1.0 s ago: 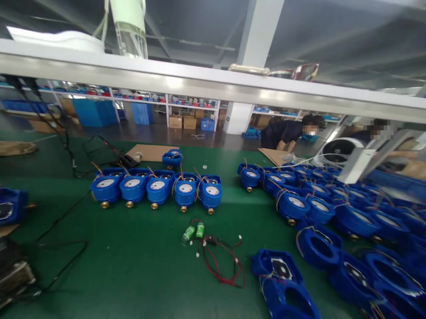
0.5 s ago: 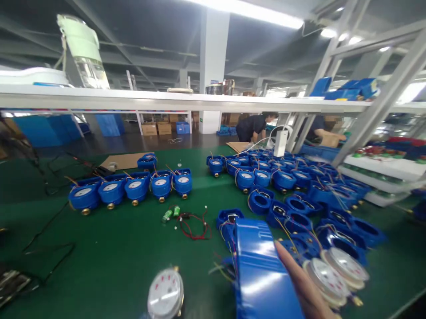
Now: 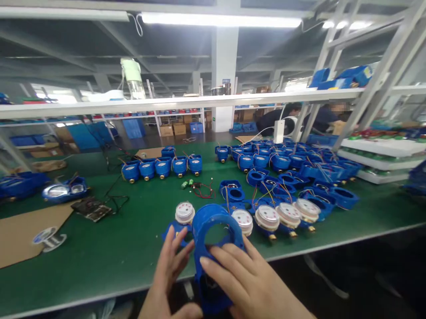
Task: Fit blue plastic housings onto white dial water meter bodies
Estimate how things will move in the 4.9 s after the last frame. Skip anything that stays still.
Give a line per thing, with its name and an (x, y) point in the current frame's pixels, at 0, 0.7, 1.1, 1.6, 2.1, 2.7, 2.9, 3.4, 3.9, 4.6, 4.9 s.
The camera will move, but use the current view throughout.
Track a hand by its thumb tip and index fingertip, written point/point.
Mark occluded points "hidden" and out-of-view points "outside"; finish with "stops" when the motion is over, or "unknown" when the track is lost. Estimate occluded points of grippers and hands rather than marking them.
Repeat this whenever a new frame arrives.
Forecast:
blue plastic meter housing: (217, 253) (124, 253) (119, 250) (125, 245) (124, 235) (136, 218) (153, 216) (145, 214) (147, 218) (134, 237) (117, 235)
white dial water meter body: (183, 217) (183, 217) (189, 224) (189, 236) (183, 244) (186, 247) stops
left hand: (199, 301)/(175, 235) (100, 253)/(107, 240) (95, 251)/(102, 239) (103, 246)/(109, 234) (104, 235)/(111, 224) (115, 217)/(125, 208) (134, 215)/(143, 209) (130, 215)/(135, 213) (80, 247)/(134, 220) (127, 215)/(126, 204) (98, 223)/(113, 218)
right hand: (226, 280)/(201, 263) (206, 228)/(199, 206) (191, 224)/(178, 214) (181, 237)/(193, 233) (171, 238)/(177, 228) (166, 227)/(165, 237) (172, 225)/(170, 233) (179, 215)/(179, 224) (158, 199)/(157, 205) (131, 210)/(138, 207) (170, 235)/(171, 228)

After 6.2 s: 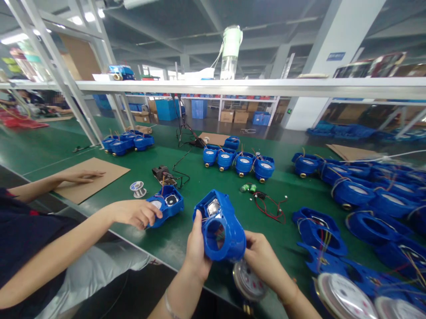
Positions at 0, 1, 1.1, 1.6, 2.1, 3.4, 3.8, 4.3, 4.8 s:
blue plastic meter housing: (219, 227) (228, 235) (228, 235) (231, 238) (233, 241) (250, 259) (250, 261) stops
left hand: (203, 210)/(217, 214) (211, 218)/(226, 222) (210, 219)/(225, 222) (213, 219)/(229, 225) (217, 221)/(231, 226) (252, 251)/(234, 227) (243, 235)/(235, 227) (243, 235)/(236, 229) (236, 241)/(239, 219)
right hand: (227, 243)/(223, 245) (230, 243)/(238, 256) (231, 242)/(238, 257) (231, 241)/(236, 255) (225, 243)/(231, 247) (262, 252)/(263, 235) (261, 231)/(256, 235) (264, 234)/(258, 236) (263, 233)/(257, 232)

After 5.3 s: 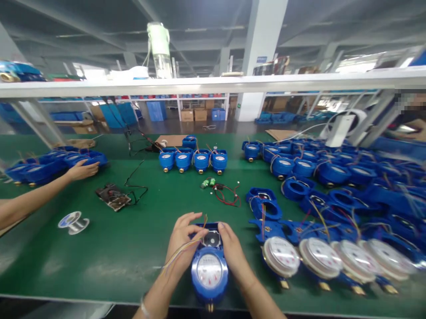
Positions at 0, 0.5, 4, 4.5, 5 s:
blue plastic meter housing: (263, 204) (263, 204) (263, 204) (262, 202) (231, 218)
white dial water meter body: (280, 256) (280, 256) (218, 265) (213, 268) (214, 274)
left hand: (207, 229)/(207, 234) (171, 224)/(187, 215) unknown
right hand: (218, 222)/(213, 226) (218, 222)/(212, 226) (214, 277)/(216, 240) (263, 216)/(259, 212) (241, 265)/(230, 241)

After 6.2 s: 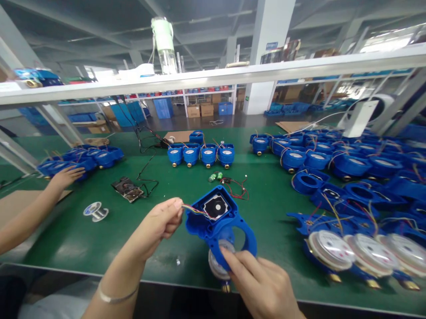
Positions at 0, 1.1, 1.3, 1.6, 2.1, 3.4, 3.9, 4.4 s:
blue plastic meter housing: (220, 225) (175, 208) (174, 207) (175, 208) (199, 215) (214, 230) (218, 236) (220, 238)
left hand: (185, 200)/(176, 215) (147, 194)/(150, 207) (146, 196)/(149, 211) (149, 196)/(154, 210) (178, 196)/(185, 208) (195, 206)/(199, 223) (205, 209)/(208, 212) (216, 217)/(208, 210)
right hand: (236, 269)/(222, 249) (204, 240)/(214, 242) (204, 244)/(210, 245) (201, 228)/(202, 237) (205, 230)/(207, 234) (229, 228)/(227, 227) (218, 272)/(215, 258) (217, 277)/(214, 267)

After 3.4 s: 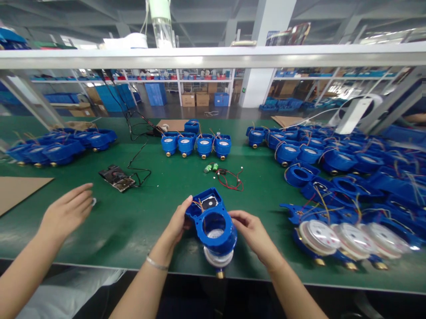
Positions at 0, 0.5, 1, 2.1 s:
blue plastic meter housing: (211, 221) (215, 226) (216, 229) (218, 235)
white dial water meter body: (218, 253) (218, 253) (219, 242) (221, 243)
left hand: (192, 196)/(195, 213) (202, 199)/(204, 202) (213, 207)/(204, 200) (203, 207)/(207, 208)
right hand: (226, 218)/(223, 217) (215, 261)/(213, 248) (214, 265)/(211, 256) (233, 210)/(232, 205)

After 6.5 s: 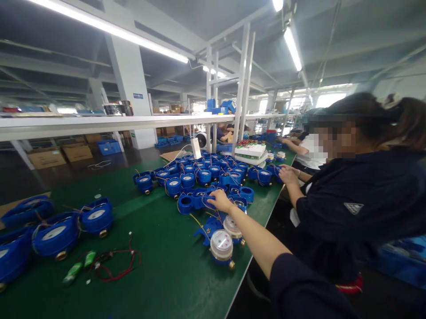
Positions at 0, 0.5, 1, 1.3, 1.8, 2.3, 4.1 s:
blue plastic meter housing: (210, 200) (183, 194) outside outside outside outside hidden
right hand: (207, 200)/(209, 197) (190, 214)/(193, 209) outside unknown

